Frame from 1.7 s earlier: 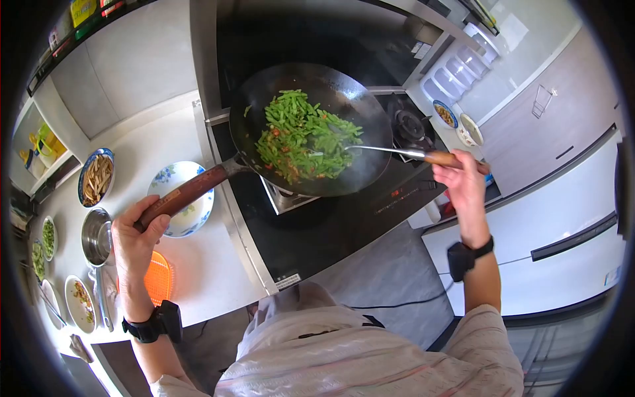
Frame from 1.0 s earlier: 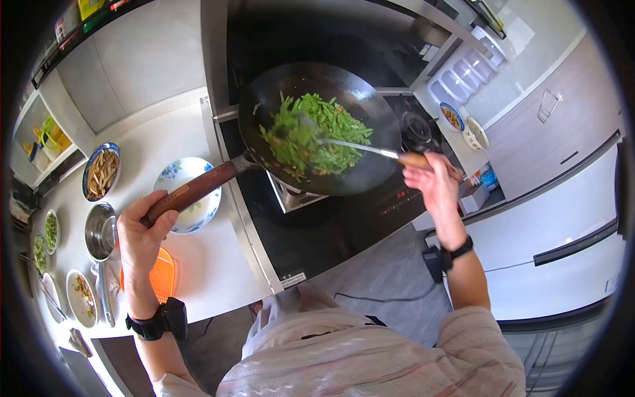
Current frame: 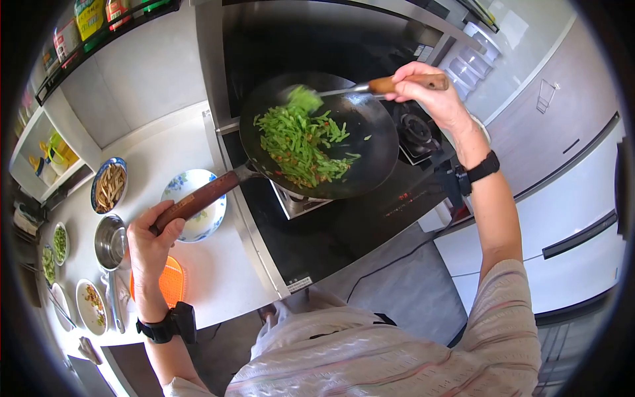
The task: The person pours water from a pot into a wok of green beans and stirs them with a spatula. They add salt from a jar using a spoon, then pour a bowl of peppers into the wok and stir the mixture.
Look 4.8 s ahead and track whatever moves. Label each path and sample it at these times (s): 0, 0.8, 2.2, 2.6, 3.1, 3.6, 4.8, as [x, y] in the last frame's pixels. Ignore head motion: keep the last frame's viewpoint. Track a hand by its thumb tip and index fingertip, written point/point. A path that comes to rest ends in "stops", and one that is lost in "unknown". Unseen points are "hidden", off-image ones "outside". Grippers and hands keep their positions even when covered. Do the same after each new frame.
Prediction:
metal spatula with wooden handle: [359, 89] [350, 98] [354, 92] [351, 87] [372, 90] [428, 101] [375, 158]
right hand: [400, 84]/[395, 80] [402, 110]/[400, 105] [390, 48]/[383, 49] [390, 41]/[383, 44] [427, 38]/[416, 37] [456, 55]/[458, 62] [429, 165]/[424, 166]

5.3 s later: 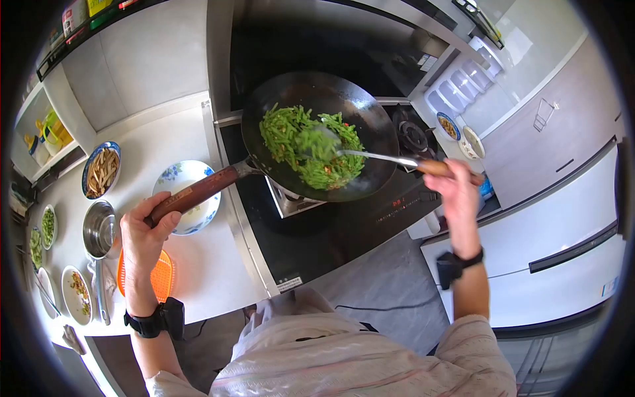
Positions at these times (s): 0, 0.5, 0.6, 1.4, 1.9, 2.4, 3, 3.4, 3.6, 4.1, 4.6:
metal spatula with wooden handle: [389, 159] [392, 170] [385, 156] [368, 106] [380, 167] [419, 127] [429, 115] [399, 96] [363, 107] [371, 154] [391, 160]
right hand: [453, 161]/[447, 161] [450, 177]/[444, 178] [442, 159]/[436, 159] [419, 105]/[416, 102] [434, 177]/[429, 177] [470, 114]/[464, 115] [476, 74]/[471, 79] [442, 86]/[437, 84] [417, 103]/[413, 101] [425, 162]/[419, 163] [443, 161]/[438, 162]

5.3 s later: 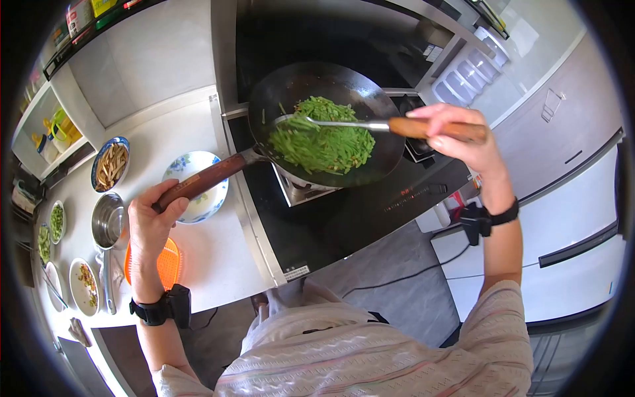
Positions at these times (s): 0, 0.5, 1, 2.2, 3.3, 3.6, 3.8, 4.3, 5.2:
metal spatula with wooden handle: [369, 125] [397, 138] [387, 149] [398, 142] [420, 142] [411, 145] [402, 147] [381, 154] [442, 105]
small steel pot with long handle: [109, 220] [109, 220] [109, 220] [86, 195] [319, 92] [254, 80] [165, 105] [100, 221] [111, 214]
left hand: [184, 201]/[176, 183] [185, 202]/[176, 185] [101, 264]/[91, 250] [91, 278]/[93, 268] [325, 159]/[319, 159] [239, 159]/[243, 156] [140, 199]/[148, 190] [104, 280]/[108, 275] [97, 266]/[86, 256]
right hand: [435, 143]/[434, 136] [455, 141]/[450, 139] [449, 161]/[444, 160] [455, 158]/[448, 152] [462, 146]/[453, 142] [462, 147]/[451, 143] [459, 148]/[447, 145] [448, 159]/[437, 156] [484, 99]/[479, 95]

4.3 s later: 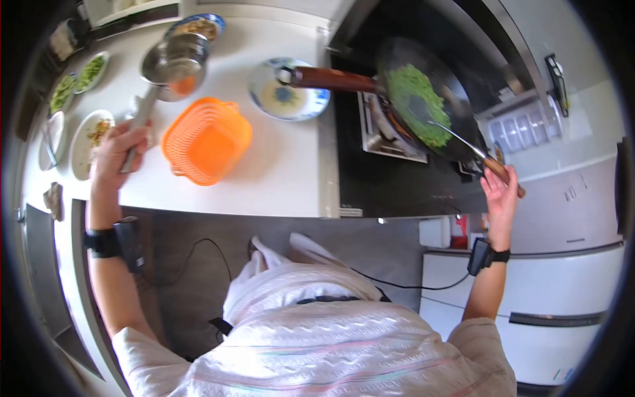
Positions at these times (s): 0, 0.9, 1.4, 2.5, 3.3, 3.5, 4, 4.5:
metal spatula with wooden handle: [466, 143] [525, 130] [505, 100] [510, 105] [511, 120] [520, 111] [514, 102] [480, 133]
left hand: [143, 129]/[149, 126] [139, 113]/[129, 98] [315, 83]/[304, 61] stops
right hand: [513, 169]/[504, 165] [551, 141]/[548, 137] [523, 118]/[522, 112] [531, 131]/[532, 124] [546, 155]/[544, 148] [553, 114]/[550, 112] [537, 110]/[535, 108] [516, 156]/[512, 153]

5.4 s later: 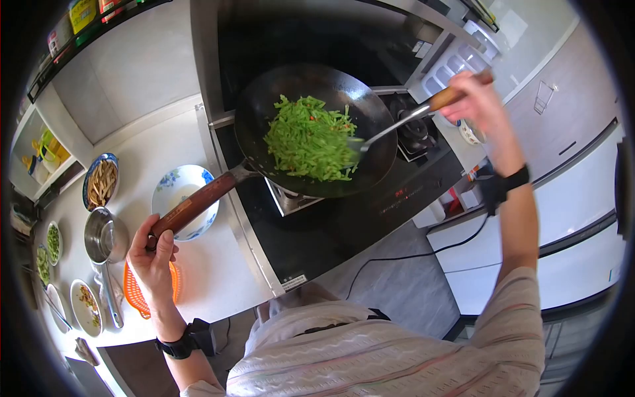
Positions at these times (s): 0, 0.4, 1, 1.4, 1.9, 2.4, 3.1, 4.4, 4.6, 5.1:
metal spatula with wooden handle: [409, 118] [388, 95] [391, 80] [383, 136] [366, 103] [385, 96] [396, 107] [380, 159] [401, 152] [385, 143]
right hand: [455, 79]/[452, 83] [430, 85]/[426, 83] [434, 90]/[433, 82] [450, 147]/[449, 141] [411, 93]/[401, 83] [449, 69]/[438, 59] [441, 105]/[431, 96] [434, 169]/[429, 167] [455, 153]/[449, 152] [440, 145]/[435, 144]

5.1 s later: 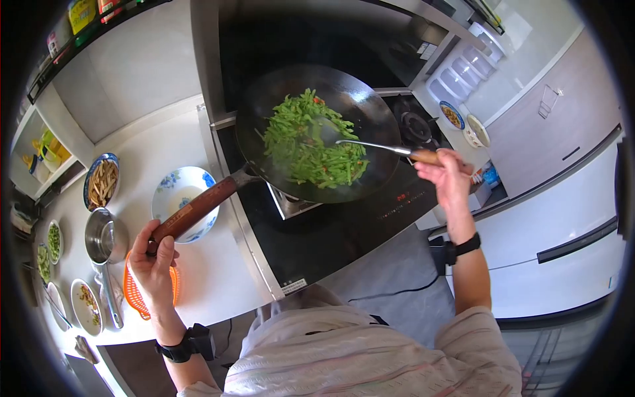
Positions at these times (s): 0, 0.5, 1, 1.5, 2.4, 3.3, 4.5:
metal spatula with wooden handle: [389, 148] [376, 151] [406, 121] [377, 110] [435, 118] [367, 80] [390, 98]
right hand: [445, 151]/[439, 150] [432, 158]/[426, 156] [455, 86]/[451, 89] [445, 102]/[440, 98] [486, 102]/[481, 100] [411, 90]/[411, 84] [458, 66]/[442, 57]

